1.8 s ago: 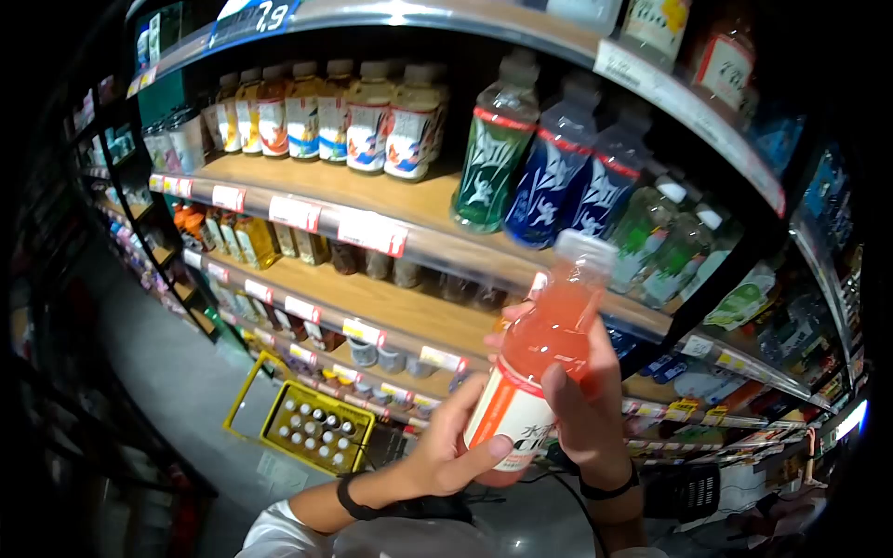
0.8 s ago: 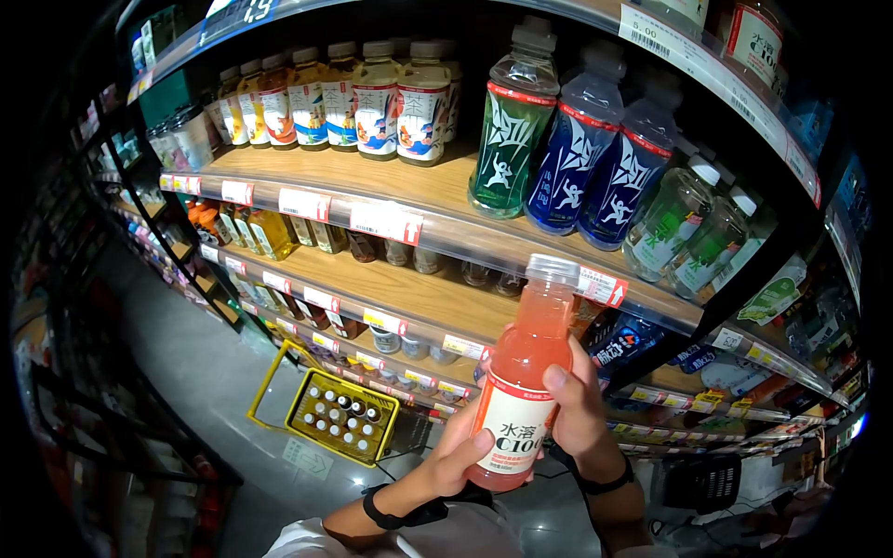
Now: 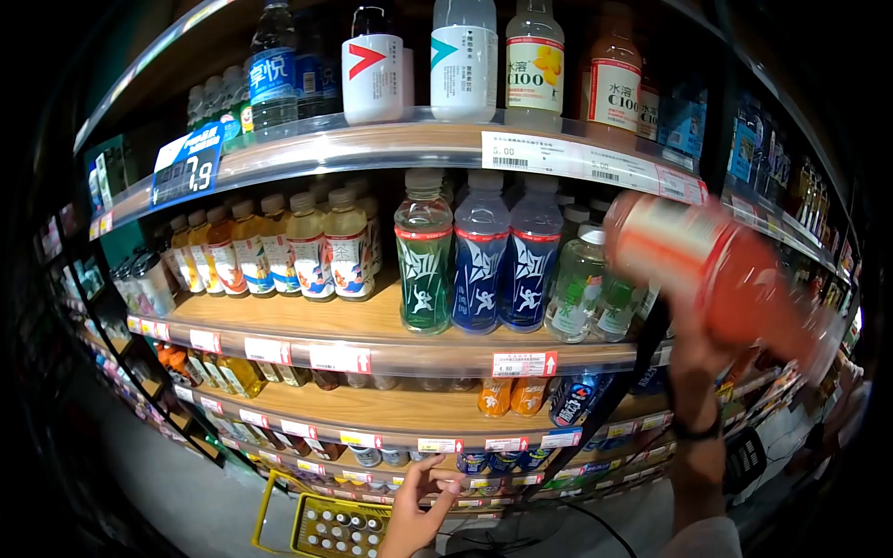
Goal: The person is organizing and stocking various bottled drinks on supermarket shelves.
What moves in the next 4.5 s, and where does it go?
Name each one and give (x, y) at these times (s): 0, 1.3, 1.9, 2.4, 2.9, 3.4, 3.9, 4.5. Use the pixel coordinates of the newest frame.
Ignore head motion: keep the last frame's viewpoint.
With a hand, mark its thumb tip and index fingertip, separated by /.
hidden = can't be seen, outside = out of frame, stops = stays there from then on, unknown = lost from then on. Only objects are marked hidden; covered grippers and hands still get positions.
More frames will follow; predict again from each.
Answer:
pink C100 juice bottle: (712, 272) (683, 86) (658, 76) (651, 84) (655, 81) (657, 89) (669, 98) (669, 98)
left hand: (455, 483)/(443, 454) (465, 502)/(468, 492) (449, 507)/(432, 480) (449, 509)/(439, 487) (451, 515)/(450, 501) (448, 515)/(448, 504) (413, 518)/(414, 510) (384, 551)/(382, 536)
right hand: (666, 283)/(710, 222) (643, 92)/(703, 78) (645, 69)/(674, 60) (644, 64)/(675, 75) (646, 85)/(684, 60) (661, 82)/(664, 37) (529, 58)/(577, 14) (505, 64)/(564, 26)

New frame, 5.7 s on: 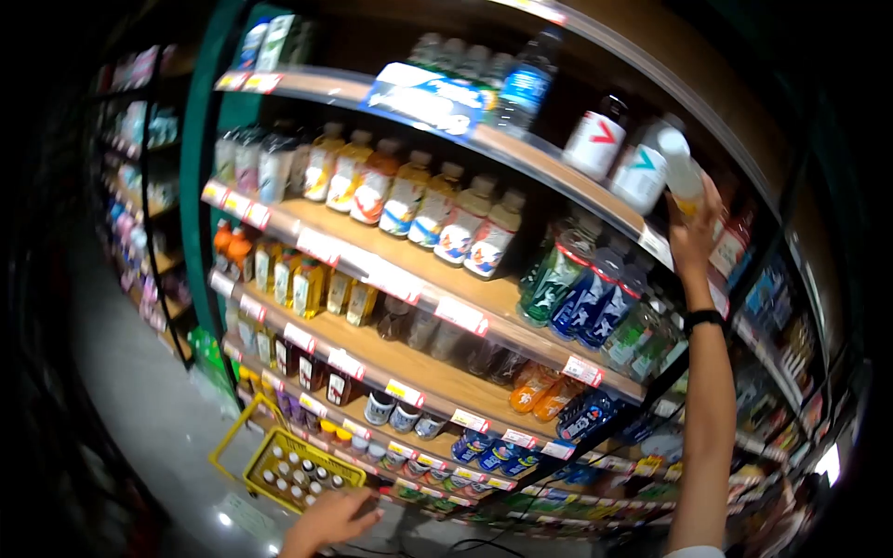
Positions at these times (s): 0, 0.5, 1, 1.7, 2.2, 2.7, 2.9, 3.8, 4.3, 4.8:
pale lemon C100 bottle: (682, 174) (699, 269) (395, 507) (410, 526) (421, 531) (420, 536) (407, 531) (425, 535) (642, 401) (694, 194)
left hand: (382, 512)/(373, 495) (375, 523)/(369, 493) outside/(386, 505) outside/(396, 528) outside/(401, 538) outside/(405, 542) outside/(391, 536) outside/(405, 532) (377, 541)/(378, 508) (343, 526)/(342, 502)
right hand: (674, 194)/(701, 168) (652, 255)/(724, 271) (390, 524)/(414, 482) (439, 520)/(432, 503) (454, 519)/(443, 529) (468, 513)/(456, 524) (467, 523)/(454, 520) outside/(412, 529) (604, 396)/(638, 377) (674, 199)/(701, 177)

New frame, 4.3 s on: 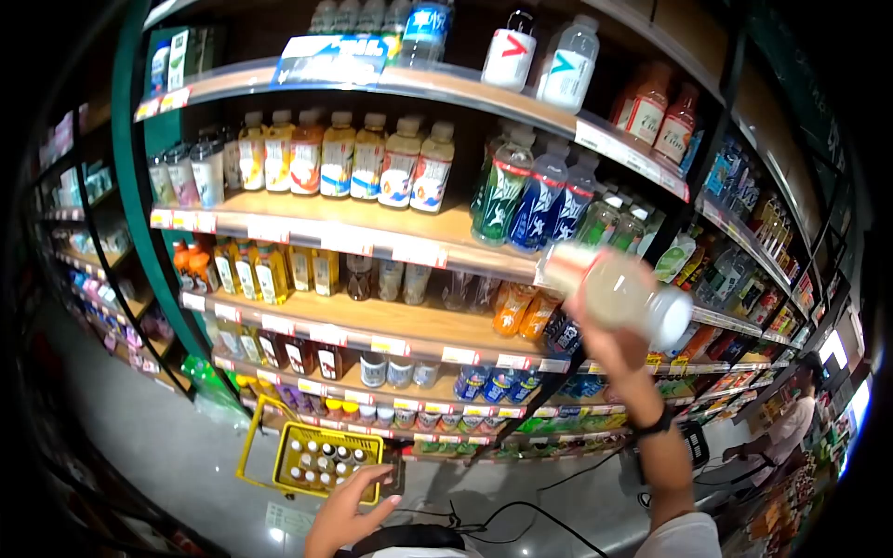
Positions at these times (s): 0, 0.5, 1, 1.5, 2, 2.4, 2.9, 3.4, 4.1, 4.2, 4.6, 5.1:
pale lemon C100 bottle: (611, 290) (621, 86) (614, 82) (613, 79) (612, 80) (612, 79) (613, 80) (614, 79) (604, 114) stops
blue sports drink bottle with red band: (571, 202) (571, 202) (571, 202) (571, 202) (571, 202) (571, 202) (571, 202) (571, 202) (571, 202) (571, 202) (568, 211) (591, 220)
left hand: (399, 497)/(391, 463) (365, 492)/(357, 468) (341, 485)/(337, 468) (361, 482)/(359, 462) (390, 475)/(390, 456) (400, 476)/(397, 459) (402, 482)/(398, 465) (399, 487)/(394, 470) (381, 482)/(375, 467) (373, 482)/(367, 466) (373, 472)/(365, 460) (452, 424)/(441, 413)
right hand: (572, 293)/(601, 267) (601, 93)/(626, 69) (596, 82)/(625, 77) (594, 81)/(630, 89) (598, 83)/(634, 87) (594, 87)/(635, 84) (596, 85)/(635, 85) (602, 86)/(634, 86) (588, 147)/(606, 129) (569, 184)/(582, 161) (563, 193)/(579, 180) (565, 222)/(584, 202)

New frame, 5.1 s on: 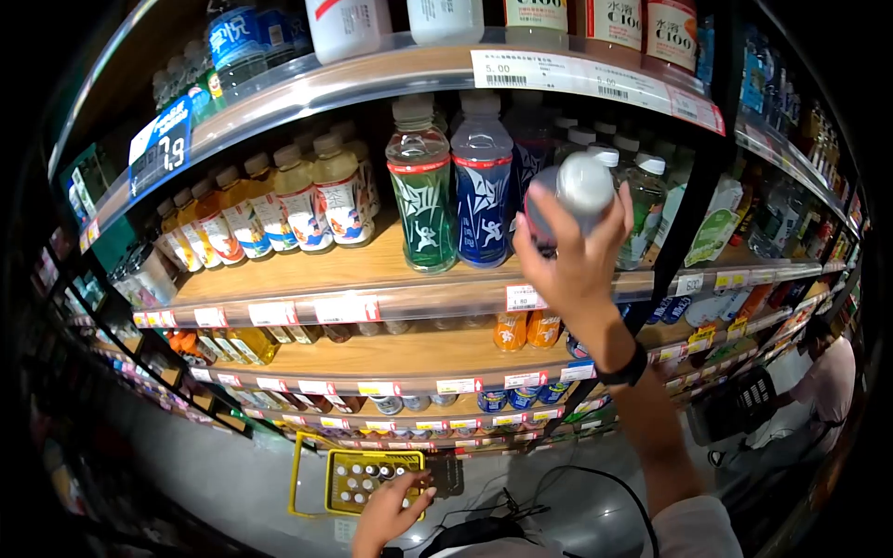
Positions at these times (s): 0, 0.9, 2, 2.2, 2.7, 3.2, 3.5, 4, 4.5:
blue sports drink bottle with red band: (565, 206) (488, 382) (569, 215) (563, 194) (538, 178) stops
clear bottle with green label and white cap: (603, 174) (603, 174) (603, 174) (603, 174) (603, 174) (603, 174) (591, 207) (605, 252) (540, 321)
left hand: (432, 489)/(425, 472) (462, 448)/(456, 398) (373, 247)/(358, 242) (373, 247)/(360, 248) (375, 250)/(361, 254) (374, 250)/(362, 259) (371, 250)/(360, 262) (398, 294)/(391, 287) (495, 365)/(491, 307)
right hand: (523, 219)/(531, 190) (455, 396)/(510, 309) (520, 226)/(607, 183) (522, 207)/(603, 159) (525, 186)/(570, 139) (563, 194)/(603, 144) (568, 206)/(598, 163) (563, 260)/(633, 249) (492, 359)/(569, 255)

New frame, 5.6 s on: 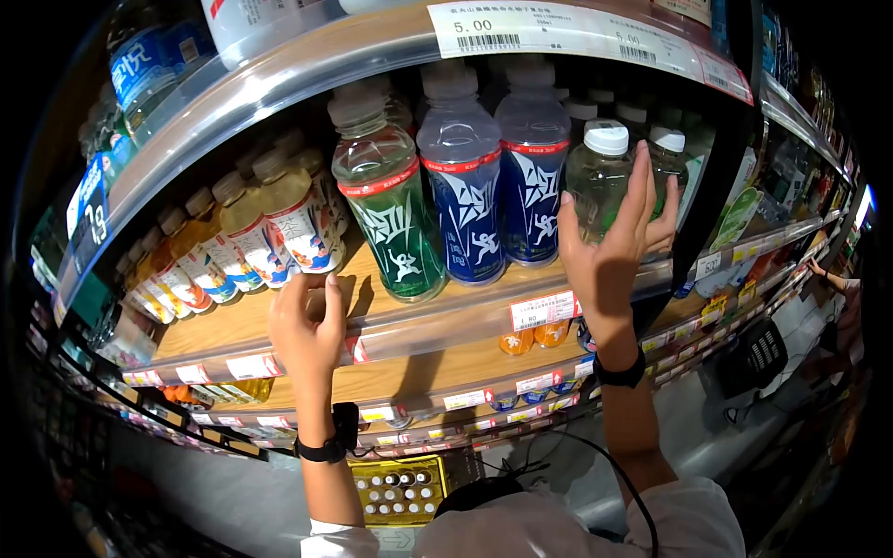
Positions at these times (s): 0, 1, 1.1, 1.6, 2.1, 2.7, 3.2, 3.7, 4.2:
clear bottle with green label and white cap: (660, 181) (660, 190) (662, 189) (680, 212) (682, 224) (704, 283) (570, 392) (705, 273) (678, 211)
left hand: (332, 276)/(324, 285) (335, 274)/(328, 292) (336, 274)/(328, 293) (333, 274)/(327, 294) (334, 275)/(327, 293) (346, 321)/(339, 313) (533, 424)/(526, 364) (320, 282)/(311, 281) (324, 280)/(317, 296)
right hand: (572, 196)/(641, 147) (639, 203)/(673, 191) (640, 206)/(676, 194) (654, 226)/(689, 207) (652, 231)/(696, 219) (674, 295)/(716, 267) (580, 423)/(580, 328) (655, 277)/(722, 250) (642, 222)/(706, 201)

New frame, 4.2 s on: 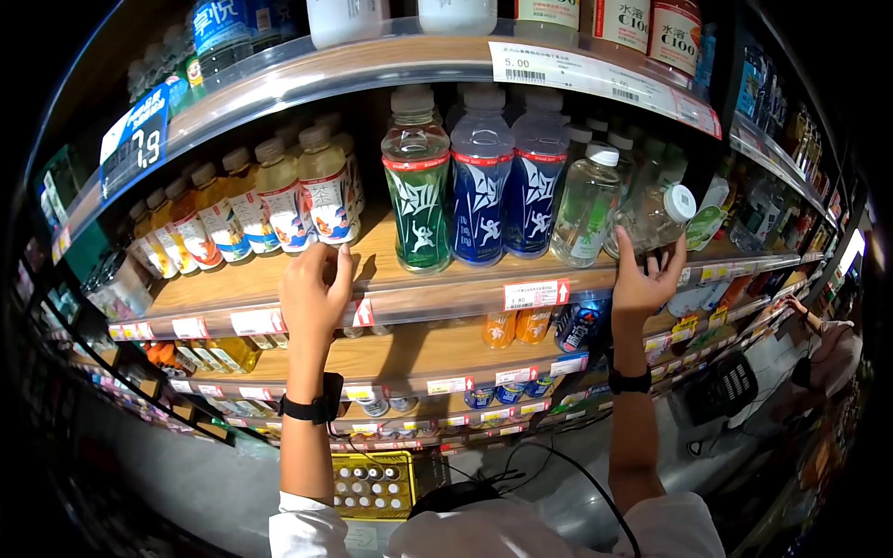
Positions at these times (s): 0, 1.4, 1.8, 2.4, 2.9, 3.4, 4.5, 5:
clear bottle with green label and white cap: (650, 220) (631, 210) stops
blue Mizone bottle: (580, 324) (579, 319) (577, 346) (501, 440) (476, 462) (479, 469) (481, 466) (485, 465)
left hand: (346, 246)/(335, 260) (347, 245)/(333, 256) (352, 326)/(337, 309) (502, 488)/(496, 433) (450, 492)/(484, 453) (451, 503)/(491, 465) (456, 496)/(493, 475) (463, 497)/(494, 479)
right hand: (620, 229)/(676, 216) (565, 309)/(611, 293) (553, 349)/(594, 324) (481, 444)/(503, 386) (502, 439)/(499, 394) (507, 439)/(495, 403) (511, 431)/(498, 401) (517, 434)/(501, 400)

